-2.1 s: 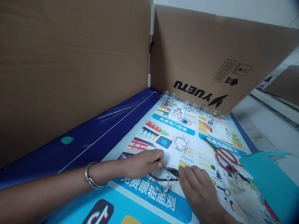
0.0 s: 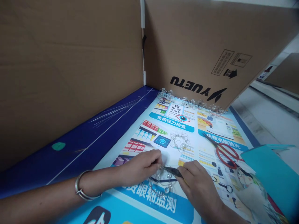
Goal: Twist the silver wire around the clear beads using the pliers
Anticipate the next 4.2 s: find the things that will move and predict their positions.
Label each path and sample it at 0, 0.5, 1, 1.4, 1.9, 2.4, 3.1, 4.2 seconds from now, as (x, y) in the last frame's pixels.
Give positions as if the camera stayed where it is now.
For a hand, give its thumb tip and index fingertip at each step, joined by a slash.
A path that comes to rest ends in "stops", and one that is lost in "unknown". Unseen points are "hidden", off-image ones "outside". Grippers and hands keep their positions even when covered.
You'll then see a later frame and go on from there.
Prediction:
metal pliers with yellow handles: (175, 172) (176, 173) (175, 174) (175, 174) (175, 175) (175, 177) (173, 178) (174, 180)
left hand: (159, 165)/(159, 168) (157, 167)/(162, 168) (163, 167)/(164, 170) (165, 170)/(166, 172) (163, 169)/(164, 173) (161, 168)/(163, 173) stops
right hand: (179, 176)/(177, 172) (180, 176)/(177, 172) (179, 178)/(177, 174) (183, 179)/(179, 176) (183, 180)/(179, 175) (187, 185)/(180, 173) (183, 185)/(180, 184) (181, 185)/(181, 182)

